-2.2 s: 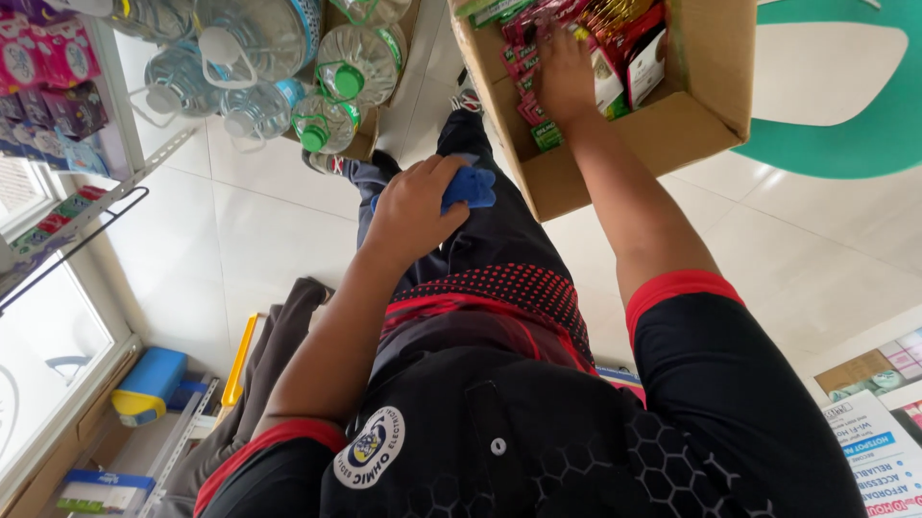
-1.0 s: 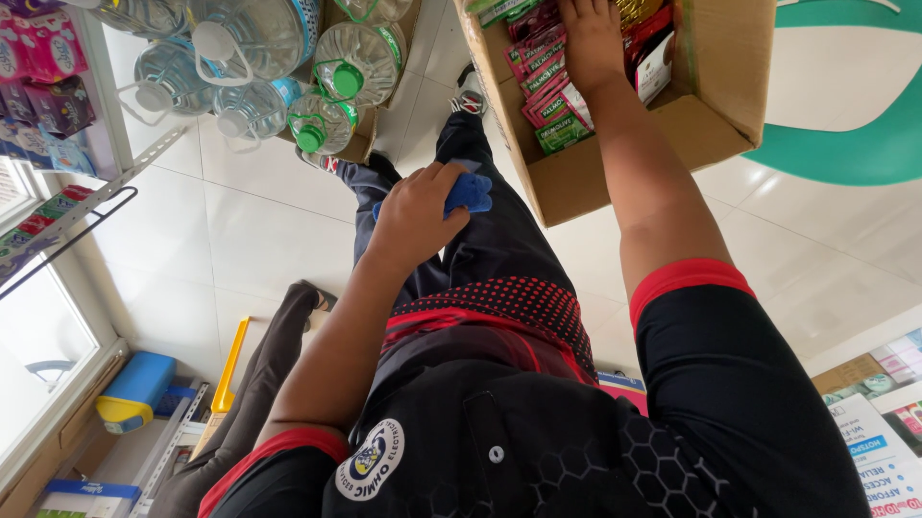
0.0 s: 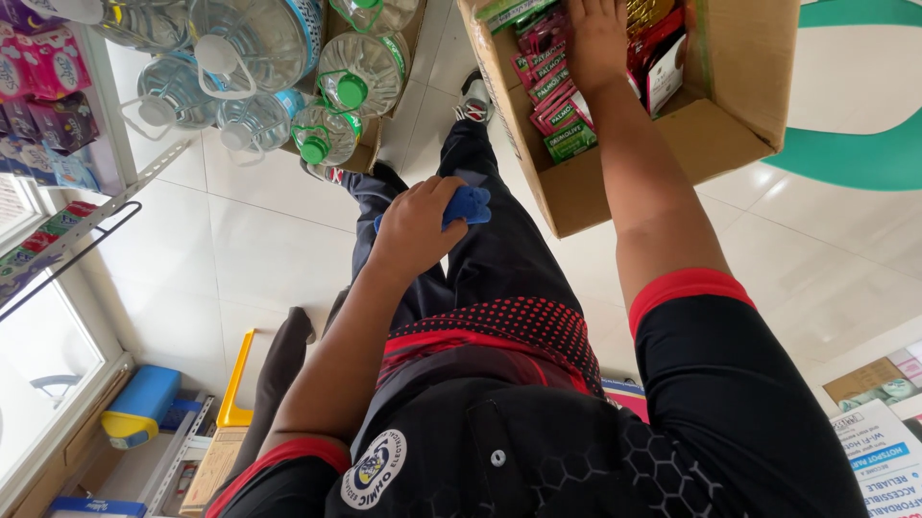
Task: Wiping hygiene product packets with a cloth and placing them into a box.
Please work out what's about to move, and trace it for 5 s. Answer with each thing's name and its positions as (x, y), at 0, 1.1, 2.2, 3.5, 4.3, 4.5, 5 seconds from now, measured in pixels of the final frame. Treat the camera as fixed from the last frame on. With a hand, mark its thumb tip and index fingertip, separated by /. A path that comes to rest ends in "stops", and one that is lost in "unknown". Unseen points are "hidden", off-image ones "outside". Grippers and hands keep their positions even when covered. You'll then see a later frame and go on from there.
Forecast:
blue cloth: (465, 204) (466, 201) (462, 191) (406, 236) (327, 253) (263, 203) (264, 257)
bunch of pink Sunsilk sachets: (582, 107) (582, 107) (589, 104) (477, 405) (344, 395) outside outside
left hand: (462, 223)/(460, 184) (464, 218)/(460, 181) (459, 211)/(454, 172) (402, 235)/(386, 207) (383, 286)/(314, 223) (248, 221)/(259, 132) (361, 310)/(306, 198)
right hand: (581, 29)/outside (594, 37)/(576, 6) (588, 41)/(574, 27) (544, 254)/(474, 204) (408, 201)/(378, 165) (393, 309)/(334, 259) (357, 275)/(347, 219)

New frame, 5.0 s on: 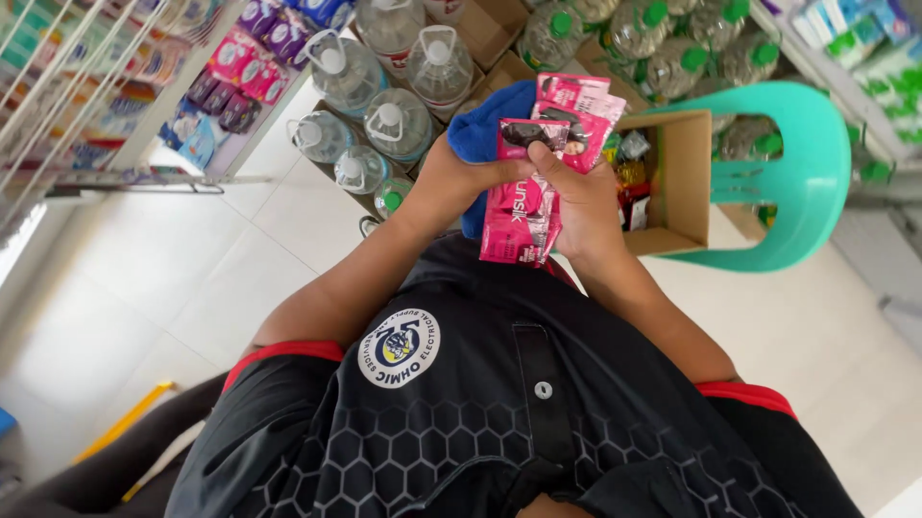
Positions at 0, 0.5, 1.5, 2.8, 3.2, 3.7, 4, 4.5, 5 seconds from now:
blue cloth: (487, 132) (408, 167) (497, 142) (418, 220) (444, 206) (465, 123) (464, 118) (451, 125) (442, 127)
bunch of pink Sunsilk sachets: (545, 170) (531, 166) (505, 47) (518, 143) (516, 186) (521, 160) (522, 156) (511, 159) (503, 160)
single pink Sunsilk sachet strip: hidden hidden hidden (430, 134) (447, 112) (321, 2) (371, 26) (364, 23) hidden
left hand: (528, 173)/(525, 111) (433, 169)/(384, 129) (528, 187)/(487, 128) (428, 137)/(417, 92) (435, 121)/(426, 86) (303, 31)/(293, 5) (341, 44)/(344, 40) (338, 32)/(342, 28) (358, 27)/(324, 52)
right hand: (541, 146)/(541, 125) (544, 107)/(503, 123) (505, 75)/(469, 67) (496, 107)/(478, 73) (475, 126)/(457, 107) (494, 132)/(477, 84) (492, 124)/(478, 82) (480, 132)/(464, 96) (471, 133)/(455, 94)

